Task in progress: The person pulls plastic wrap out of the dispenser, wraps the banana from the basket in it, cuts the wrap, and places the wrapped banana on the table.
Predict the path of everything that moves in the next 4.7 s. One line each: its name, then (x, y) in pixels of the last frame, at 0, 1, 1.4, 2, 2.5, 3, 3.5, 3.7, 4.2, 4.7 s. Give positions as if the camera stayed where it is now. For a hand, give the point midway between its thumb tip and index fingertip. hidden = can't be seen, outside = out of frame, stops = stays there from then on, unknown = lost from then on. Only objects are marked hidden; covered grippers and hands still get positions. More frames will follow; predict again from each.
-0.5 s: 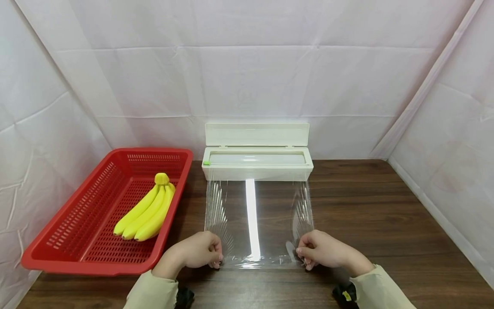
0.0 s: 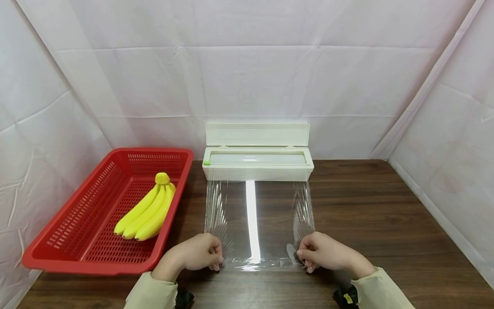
left hand: (228, 257) (228, 264) (227, 269) (225, 269) (227, 265) (228, 264) (222, 270) stops
right hand: (304, 253) (304, 254) (304, 254) (307, 265) (307, 266) (306, 267) (311, 259) (314, 261) (313, 264) (310, 264)

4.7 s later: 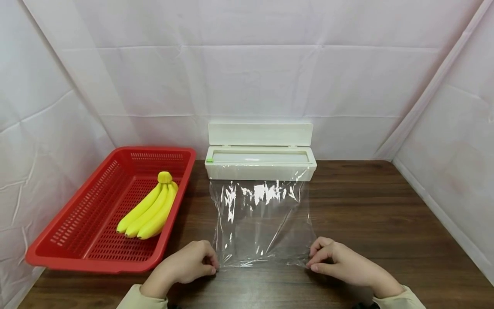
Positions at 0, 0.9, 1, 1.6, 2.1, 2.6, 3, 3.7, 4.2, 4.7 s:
left hand: (223, 267) (227, 263) (227, 261) (228, 255) (230, 250) (231, 244) (231, 240) (233, 231) (230, 222) (223, 211)

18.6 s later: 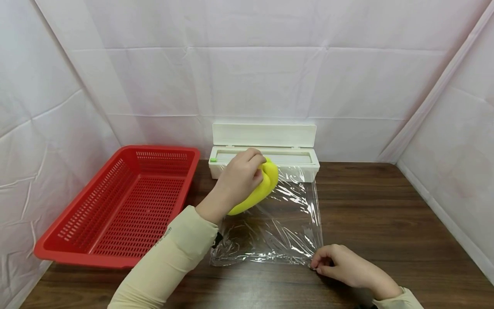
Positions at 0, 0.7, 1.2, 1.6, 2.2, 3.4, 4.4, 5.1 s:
clear plastic wrap sheet: hidden (268, 218) (269, 219) (269, 220) (274, 222) (279, 235) (282, 238) (291, 219)

